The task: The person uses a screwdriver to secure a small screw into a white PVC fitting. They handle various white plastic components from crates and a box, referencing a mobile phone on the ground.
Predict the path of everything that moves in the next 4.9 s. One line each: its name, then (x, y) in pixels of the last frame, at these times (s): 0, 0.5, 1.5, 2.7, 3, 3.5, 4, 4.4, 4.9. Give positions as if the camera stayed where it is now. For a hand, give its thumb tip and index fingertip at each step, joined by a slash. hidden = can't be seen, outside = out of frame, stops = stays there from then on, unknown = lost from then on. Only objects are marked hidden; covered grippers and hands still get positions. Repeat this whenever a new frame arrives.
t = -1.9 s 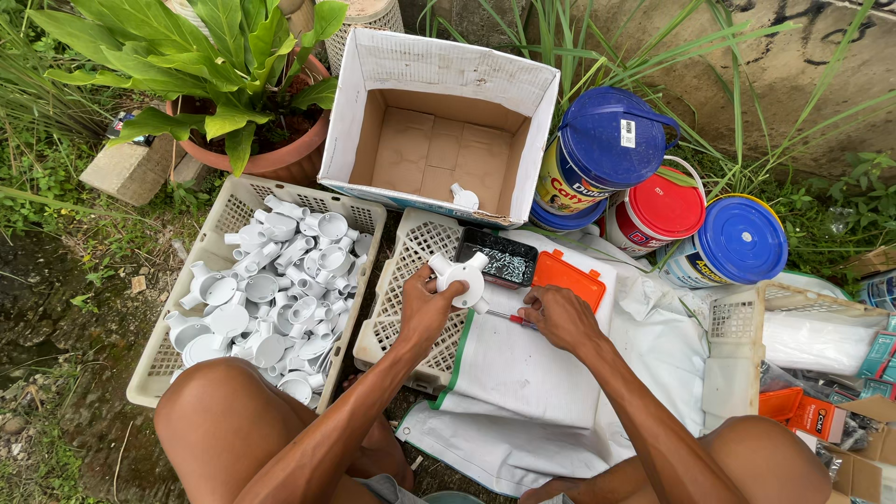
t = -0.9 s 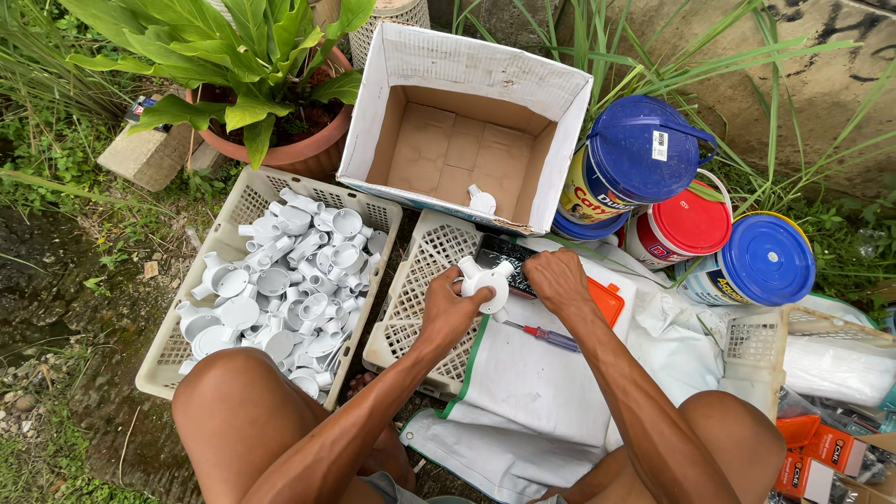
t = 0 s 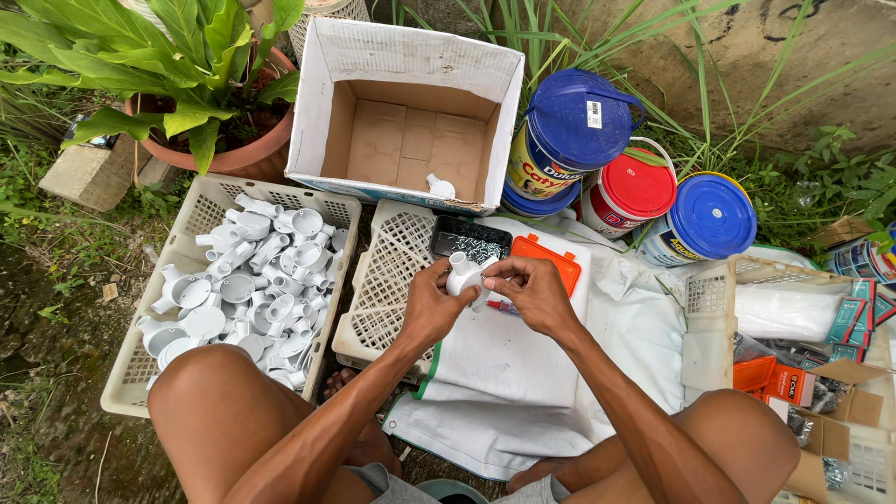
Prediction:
white PVC junction box fitting: (468, 279) (468, 281) (448, 278) (443, 270) (445, 270) (447, 274) (458, 275) (446, 273) (446, 271)
screwdriver with red and blue handle: (501, 307) (501, 307) (498, 305) (510, 291) (510, 289) (508, 289) (513, 301) (506, 287) (504, 294)
left hand: (481, 290)/(468, 264) (479, 299)/(470, 270) (456, 287)/(443, 268) (453, 281)/(438, 261) (455, 283)/(441, 263) (457, 287)/(442, 265) (463, 291)/(451, 263) (454, 288)/(438, 265) (455, 286)/(441, 260)
right hand: (486, 285)/(485, 275) (488, 289)/(491, 278) (508, 309)/(512, 288) (514, 301)/(519, 290) (514, 300)/(517, 289) (521, 297)/(518, 287) (519, 305)/(514, 316) (515, 297)/(521, 284) (515, 282)/(511, 305)

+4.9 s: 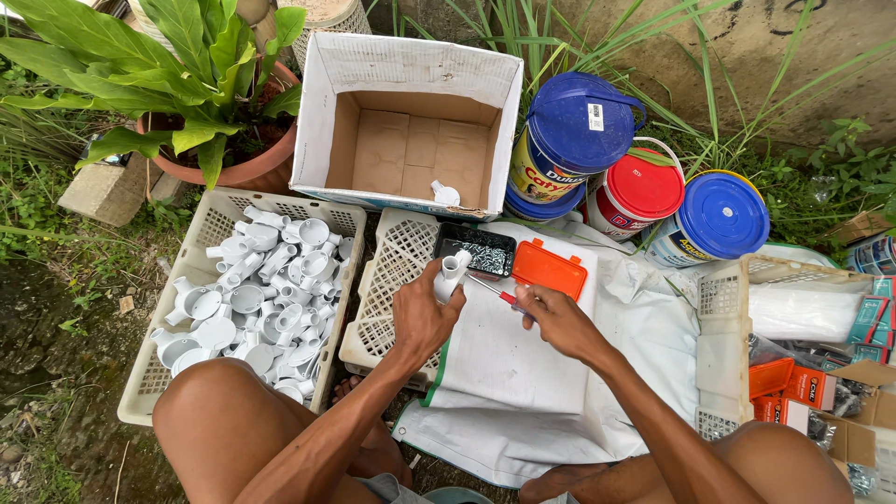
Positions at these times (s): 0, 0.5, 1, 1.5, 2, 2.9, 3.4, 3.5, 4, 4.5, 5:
white PVC junction box fitting: (449, 276) (446, 277) (452, 274) (456, 276) (449, 274) (453, 271) (456, 279) (460, 279) (468, 277) (486, 285) (487, 281)
screwdriver with red and blue handle: (508, 298) (506, 293) (513, 287) (514, 301) (509, 290) (513, 286) (517, 296) (521, 299) (533, 296) (550, 308) (552, 300)
left hand: (458, 291)/(445, 265) (453, 292)/(442, 266) (461, 287)/(447, 264) (463, 292)/(451, 263) (457, 288)/(443, 262) (462, 287)/(449, 261) (465, 293)/(452, 267) (469, 295)/(456, 268) (482, 292)/(465, 267) (497, 297)/(483, 269) (497, 299)/(482, 271)
right hand: (518, 286)/(516, 309) (509, 301)/(518, 301) (523, 297)/(532, 284) (520, 298)/(518, 322) (515, 301)/(524, 284) (520, 297)/(527, 282) (520, 299)/(520, 312) (525, 300)/(523, 317) (537, 305)/(544, 290) (552, 315)/(551, 318) (553, 310)/(557, 295)

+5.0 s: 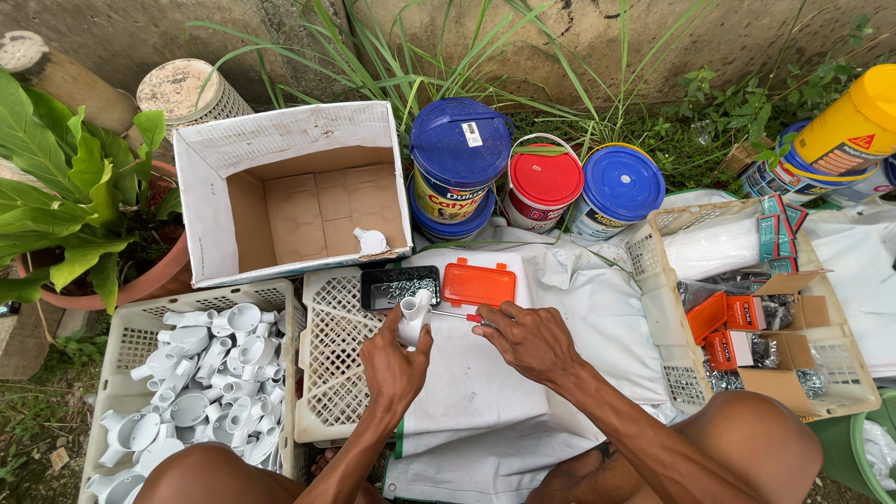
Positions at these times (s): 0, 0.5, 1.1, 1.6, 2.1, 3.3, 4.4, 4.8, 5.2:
white PVC junction box fitting: (413, 318) (419, 312) (411, 313) (413, 316) (414, 319) (349, 218) (337, 246) stops
screwdriver with red and blue handle: (475, 318) (482, 320) (470, 322) (469, 325) (468, 326) (462, 346) (460, 354) (456, 348) (453, 349)
left hand: (426, 332)/(406, 309) (434, 328)/(413, 303) (423, 328)/(402, 303) (425, 330)/(401, 305) (426, 333)/(404, 307) (346, 217)/(330, 218) (279, 235)/(279, 227) (219, 318)/(219, 320) (221, 416)/(219, 408)
right hand: (477, 328)/(479, 312) (479, 328)/(480, 322) (472, 326)/(475, 321) (474, 325)/(478, 334) (473, 322)/(479, 339) (471, 354)/(485, 347) (479, 361)/(480, 345) (471, 358)/(471, 326) (463, 349)/(467, 315)

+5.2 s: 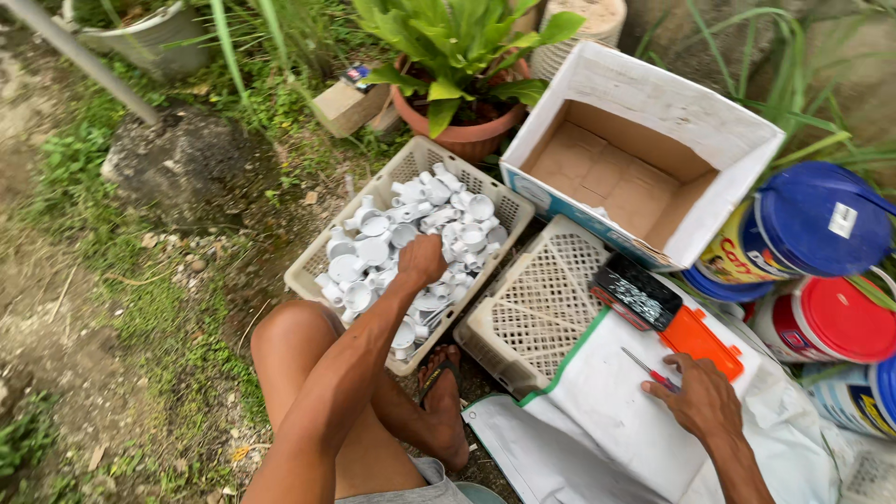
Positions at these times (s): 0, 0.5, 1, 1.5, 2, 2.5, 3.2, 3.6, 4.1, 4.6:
white PVC junction box fitting: hidden hidden hidden (608, 274) (664, 346) (628, 357) (623, 366) stops
left hand: (434, 260)/(434, 253) (432, 285)/(438, 272) (453, 264)/(453, 249) (613, 272)/(595, 247) (654, 359)/(680, 340) (606, 342)/(629, 323) (463, 237)/(472, 245) (426, 264)/(436, 265) (431, 279)/(439, 282) (434, 272)/(437, 268)
right hand: (645, 384)/(668, 362) (579, 377)/(594, 369) (616, 380)/(628, 375) (684, 365)/(681, 361) (700, 341)/(668, 344) (633, 382)/(631, 374) (668, 399)/(682, 420) (678, 404)/(692, 420) (667, 388)/(678, 405) (673, 394)/(678, 410)

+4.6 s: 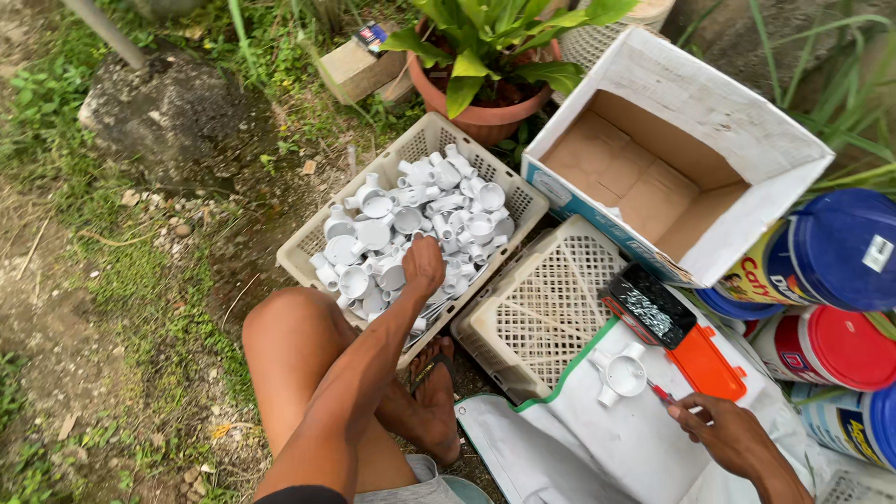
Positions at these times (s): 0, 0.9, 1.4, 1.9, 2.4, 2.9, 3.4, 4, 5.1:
white PVC junction box fitting: (623, 374) (623, 374) (623, 370) (648, 376) (663, 383) (670, 381) (667, 386) (674, 391) (673, 398)
round white plastic lid: hidden (653, 383) (651, 382) (680, 378) (675, 380) (680, 379) (679, 382) (687, 389) (683, 400)
left hand: (431, 260)/(433, 256) (634, 378)/(644, 378) (620, 400)/(627, 348) (661, 405)/(654, 350) (671, 418)/(694, 361) (685, 406)/(701, 359) (686, 387)/(700, 365) (688, 389)/(706, 373) (686, 402)/(686, 360)
right hand: (671, 406)/(674, 421) (667, 390)/(662, 379) (667, 399)/(661, 397) (701, 390)/(695, 387) (699, 392)/(696, 384) (694, 392)/(693, 380) (691, 398)/(693, 387) (698, 408)/(708, 387) (698, 408)/(692, 394)

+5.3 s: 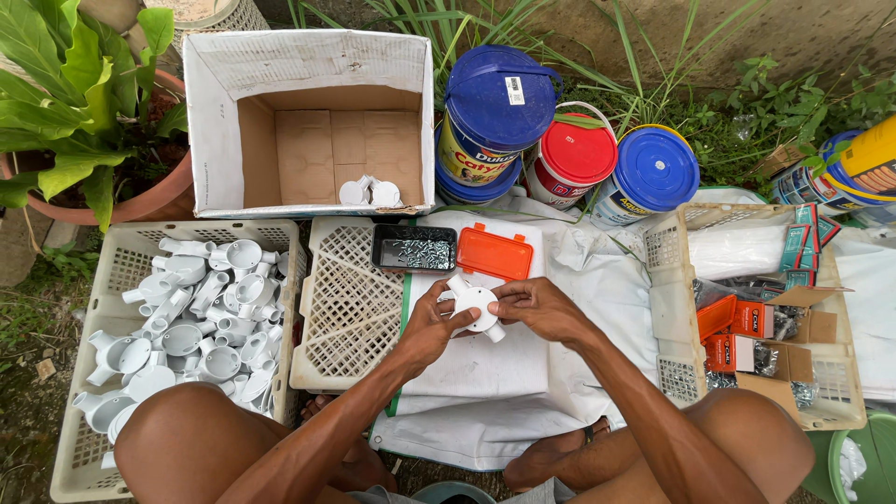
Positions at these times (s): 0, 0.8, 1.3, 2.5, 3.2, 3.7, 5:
white PVC junction box fitting: (476, 309) (448, 315) (450, 314) (456, 307) (475, 319) stops
round white plastic lid: (477, 308) (451, 314) (453, 312) (458, 304) (478, 318) stops
left hand: (480, 312)/(469, 283) (449, 315)/(443, 298) (452, 313)/(444, 296) (460, 305)/(450, 288) (480, 320)/(470, 298) (480, 320)/(476, 298) (476, 326)/(468, 300)
right hand: (489, 310)/(488, 297) (442, 246)/(447, 255) (441, 250)/(444, 259) (474, 284)/(471, 277) (485, 301)/(481, 288) (490, 301)/(486, 290) (481, 296)/(476, 291)

